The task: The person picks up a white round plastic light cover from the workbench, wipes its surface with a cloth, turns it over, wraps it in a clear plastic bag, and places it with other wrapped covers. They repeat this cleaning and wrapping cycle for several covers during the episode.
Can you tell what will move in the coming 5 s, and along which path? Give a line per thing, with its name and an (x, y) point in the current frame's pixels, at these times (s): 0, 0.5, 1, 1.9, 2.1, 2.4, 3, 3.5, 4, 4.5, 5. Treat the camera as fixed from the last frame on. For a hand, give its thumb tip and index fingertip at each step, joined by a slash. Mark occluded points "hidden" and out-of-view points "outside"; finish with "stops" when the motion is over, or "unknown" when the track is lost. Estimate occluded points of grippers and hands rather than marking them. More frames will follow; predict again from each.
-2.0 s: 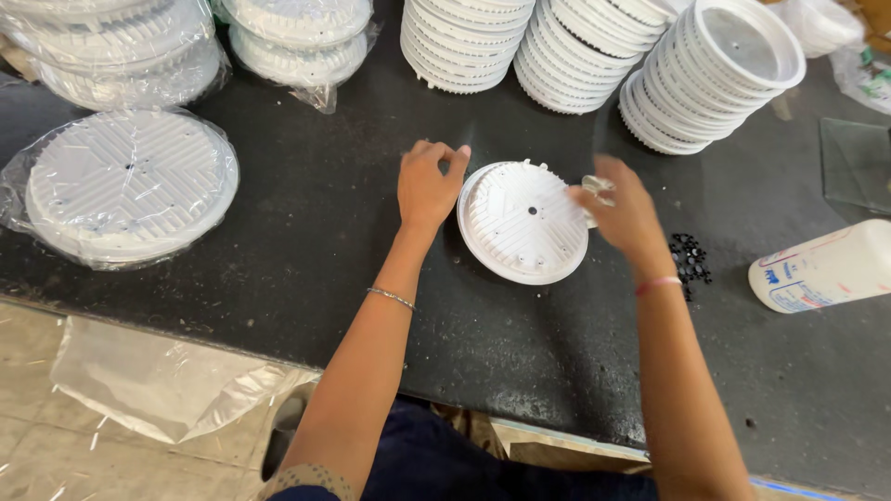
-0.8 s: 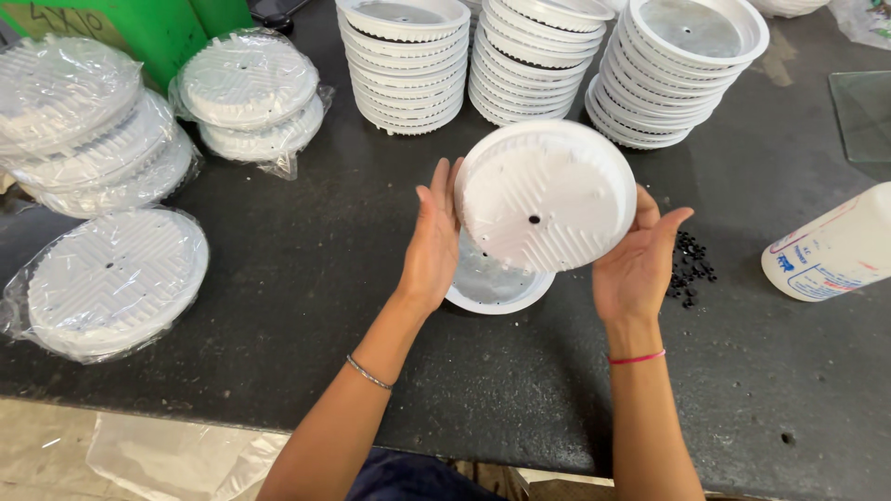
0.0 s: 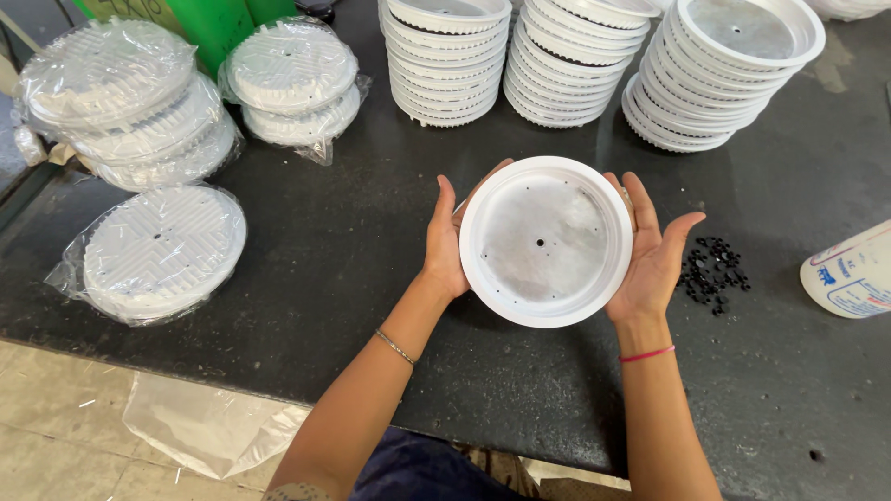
white round plastic light cover: (544, 242) (563, 239) (548, 250) (517, 211) (517, 212) (528, 202) (538, 273) (509, 223) (519, 216) (531, 227) (532, 226)
white round plastic light cover: hidden hidden hidden (542, 286) (488, 247) (423, 216) stops
crumpled off-white cloth: (627, 215) (627, 215) (627, 215) (627, 215) (627, 215) (627, 215) (627, 215) (617, 216) (633, 206) (567, 268) (550, 293)
left hand: (439, 172)/(512, 165) (455, 167)/(529, 157) (441, 183)/(505, 201) (421, 178)/(477, 177) (419, 177)/(472, 174) (416, 186)/(472, 175) (480, 196)/(516, 216) (438, 172)/(472, 182) (468, 178)/(488, 166) (524, 197)/(515, 163) (516, 199)/(510, 171)
right hand: (704, 216)/(625, 176) (723, 210)/(636, 173) (735, 230)/(644, 169) (590, 249)/(583, 261) (549, 280)/(537, 261) (604, 228)/(560, 219) (629, 222)/(587, 231) (655, 192)/(655, 185) (635, 189)/(639, 175) (572, 269)/(563, 250) (559, 288)/(556, 267)

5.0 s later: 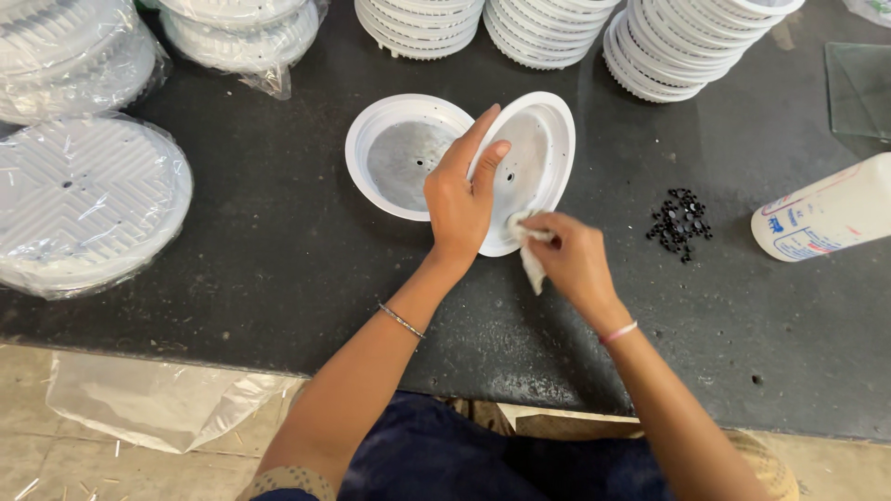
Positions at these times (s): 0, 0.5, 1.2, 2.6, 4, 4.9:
white round plastic light cover: (517, 174) (520, 171) (517, 170) (502, 170) (505, 176) (477, 138)
crumpled off-white cloth: (529, 244) (533, 249) (545, 226) (546, 248) (622, 176) (632, 183)
left hand: (503, 144)/(496, 113) (497, 140)/(490, 111) (500, 140)/(494, 111) (459, 123)/(465, 108) (453, 132)/(463, 111) (391, 113)/(409, 84)
right hand: (531, 239)/(529, 219) (530, 242)/(525, 224) (542, 228)/(538, 210) (544, 237)/(550, 216) (634, 202)/(607, 188) (586, 160)/(553, 149)

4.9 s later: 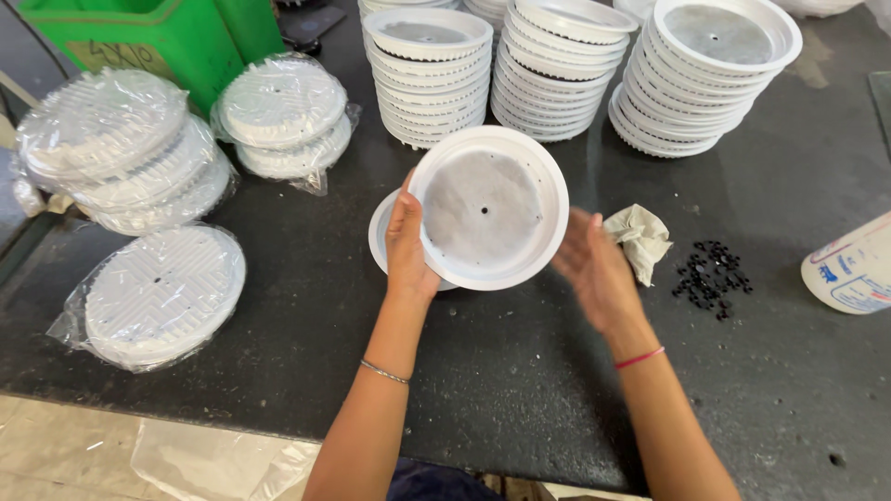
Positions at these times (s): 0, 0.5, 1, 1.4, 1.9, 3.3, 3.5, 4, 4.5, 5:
white round plastic light cover: (487, 209) (525, 221) (530, 220) (525, 221) (529, 216) (539, 258) (537, 259) (543, 263) (580, 240) outside
left hand: (406, 197)/(423, 170) (420, 198)/(476, 177) (424, 200)/(478, 177) (429, 201)/(474, 177) (434, 204)/(469, 175) (434, 202)/(490, 183) (436, 204)/(489, 184) (471, 214)/(503, 199) (542, 225)/(548, 213) (429, 26)/(436, 8)
right hand: (597, 218)/(567, 210) (626, 223)/(565, 212) (630, 226)/(566, 214) (626, 224)/(561, 216) (640, 220)/(572, 205) (684, 217)/(601, 186) (674, 216)/(593, 189) (630, 213)/(581, 219) (698, 211)/(637, 201) (613, 210)/(601, 208)

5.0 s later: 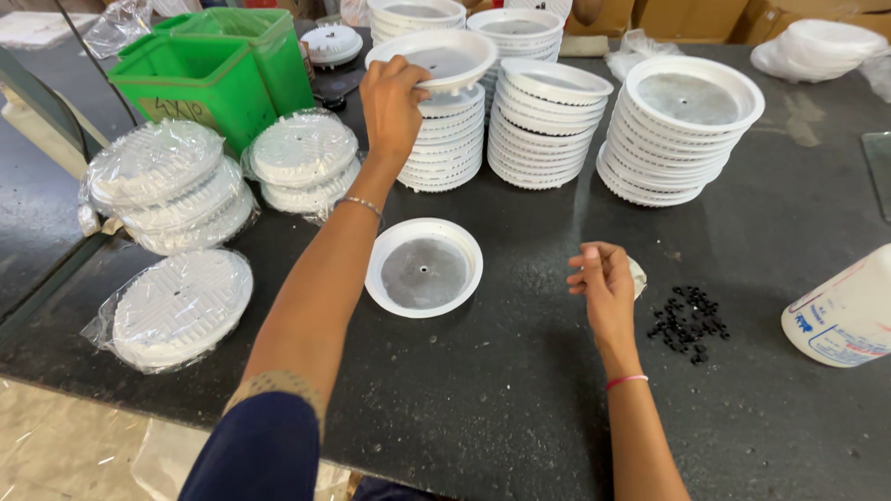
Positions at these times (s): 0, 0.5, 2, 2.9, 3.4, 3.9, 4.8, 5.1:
white round plastic light cover: (434, 61) (428, 82) hidden hidden hidden hidden (424, 96) (424, 96)
white round plastic light cover: (423, 267) (423, 267) (423, 267) (454, 285) (445, 271) (443, 272) (452, 269) (456, 266)
left hand: (425, 87)/(430, 73) (429, 100)/(433, 87) (418, 240)/(415, 240) (433, 235)/(447, 230) (393, 228)/(444, 209) (389, 228)/(446, 204) (392, 228)/(444, 206) (403, 234)/(446, 205)
right hand: (592, 250)/(584, 249) (581, 254)/(578, 249) (672, 258)/(670, 257) (589, 264)/(568, 261) (621, 259)/(584, 246) (615, 259)/(574, 249) (618, 258)/(569, 244) (634, 261)/(581, 245)

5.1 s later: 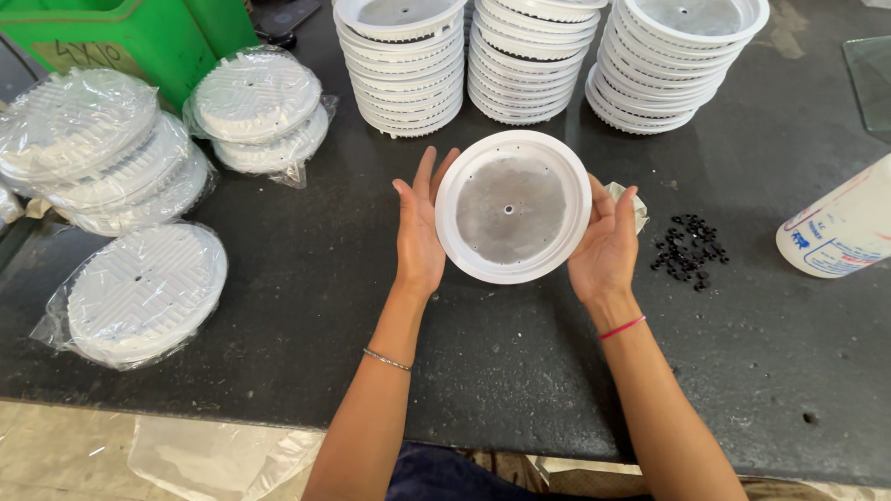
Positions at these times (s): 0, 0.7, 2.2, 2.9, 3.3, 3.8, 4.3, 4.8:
white round plastic light cover: (511, 207) (517, 258) (494, 262) (495, 263) (496, 263) (498, 262) stops
left hand: (394, 183)/(434, 148) (450, 196)/(452, 197) (464, 218)/(435, 191) (458, 211)/(437, 192) (459, 210)/(438, 191) (460, 209)/(440, 190) stops
right hand: (639, 191)/(582, 179) (648, 195)/(593, 205) (657, 246)/(666, 239) (673, 244)/(680, 236) (652, 258)/(656, 242) (661, 245)/(664, 234) (662, 248)/(668, 233) (618, 208)/(621, 191)

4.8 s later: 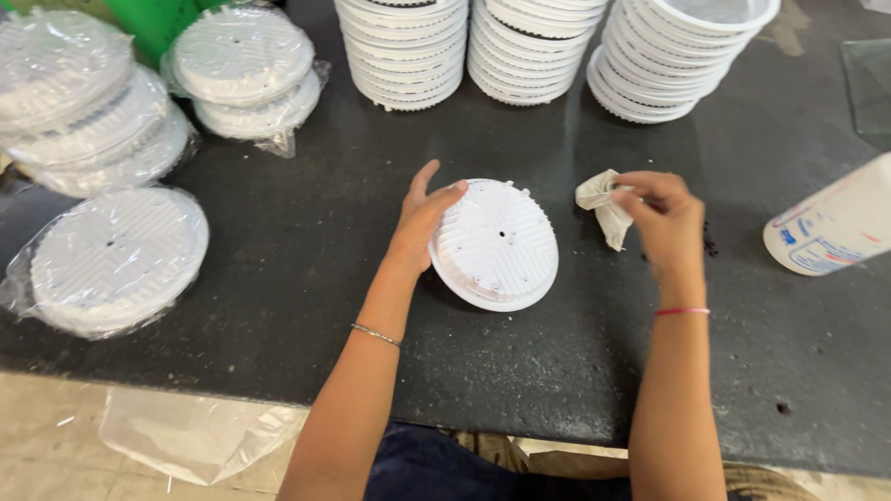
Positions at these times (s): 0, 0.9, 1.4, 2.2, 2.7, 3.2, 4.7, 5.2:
white round plastic light cover: (496, 242) (499, 242) (502, 239) (507, 238) (501, 239) (507, 194) outside outside
small black plug: (615, 189) (509, 233) (514, 235) (520, 239) (511, 238) (514, 205) hidden hidden
left hand: (462, 187)/(438, 165) (471, 184)/(443, 159) (473, 181)/(447, 155) (473, 175)/(458, 146) (485, 200)/(449, 144) (458, 168)/(424, 126) outside outside
right hand: (616, 196)/(620, 179) (513, 243)/(509, 226) (533, 221)/(556, 179) (521, 242)/(557, 178) (519, 233)/(559, 178) (609, 182)/(551, 180) (491, 230)/(491, 221) (495, 227)/(492, 220)

